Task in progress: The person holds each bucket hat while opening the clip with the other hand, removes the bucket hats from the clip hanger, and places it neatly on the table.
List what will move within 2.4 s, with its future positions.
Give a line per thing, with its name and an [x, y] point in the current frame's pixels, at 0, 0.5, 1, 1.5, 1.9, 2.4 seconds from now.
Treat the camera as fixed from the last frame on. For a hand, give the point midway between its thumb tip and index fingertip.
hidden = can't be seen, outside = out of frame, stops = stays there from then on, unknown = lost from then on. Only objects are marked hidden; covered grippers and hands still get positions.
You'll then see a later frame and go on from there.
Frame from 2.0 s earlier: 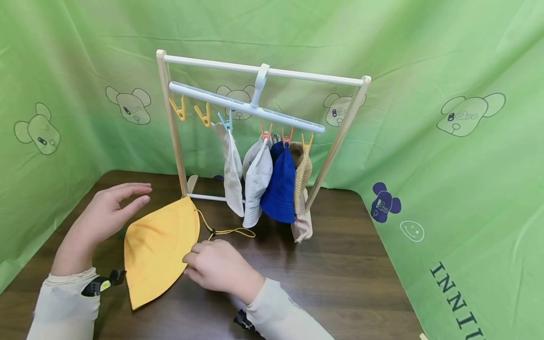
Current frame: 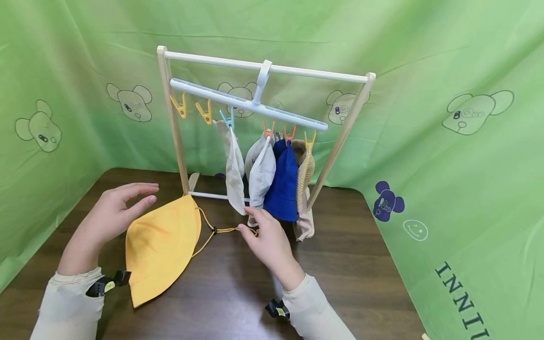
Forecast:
left hand: [172, 194] [189, 201] [207, 207] [229, 192] [243, 162] [249, 134]
right hand: [256, 217] [257, 207] [254, 202] [262, 195] stops

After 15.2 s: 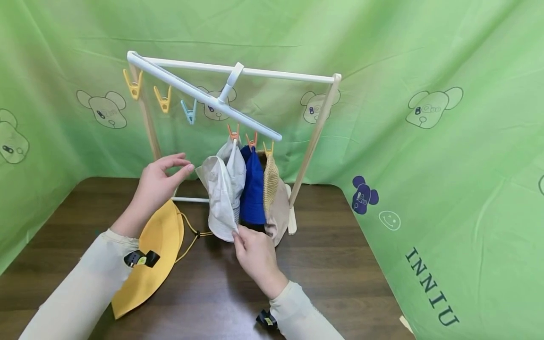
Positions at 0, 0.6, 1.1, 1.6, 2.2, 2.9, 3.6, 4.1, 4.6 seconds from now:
plain off-white bucket hat: [218, 196] [218, 197] [218, 199] [218, 200] [218, 203] [210, 208] [198, 211] [187, 218] [184, 220]
left hand: [207, 166] [203, 188] [201, 201] [202, 205] [199, 203] [187, 198] [182, 197] stops
right hand: [251, 239] [250, 240] [250, 241] [250, 241] [249, 242] [239, 242] [226, 247] [221, 253] [218, 256]

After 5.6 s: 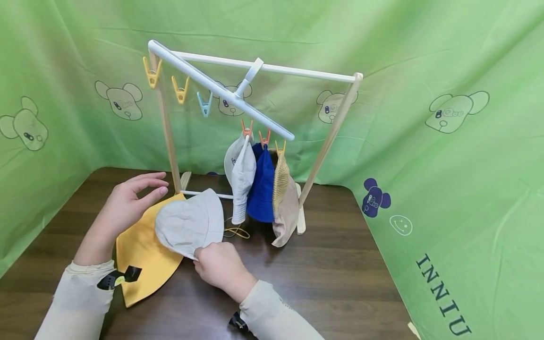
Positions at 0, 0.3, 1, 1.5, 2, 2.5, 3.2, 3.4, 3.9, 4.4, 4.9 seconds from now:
plain off-white bucket hat: [190, 223] [189, 225] [188, 230] [188, 232] stops
left hand: [183, 188] [183, 188] [183, 189] [186, 192] [186, 193] [187, 194] [191, 197] [192, 197] unknown
right hand: [214, 261] [210, 268] [210, 278] [213, 279] [215, 281] [220, 279] [236, 260] [238, 251] [246, 235] [254, 223] [259, 220]

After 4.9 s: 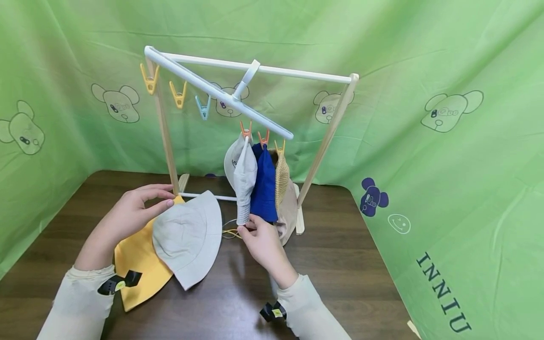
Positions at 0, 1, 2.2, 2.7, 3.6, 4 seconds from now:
right hand: [257, 221] [267, 213] [258, 208] [261, 209] [268, 214] [269, 213]

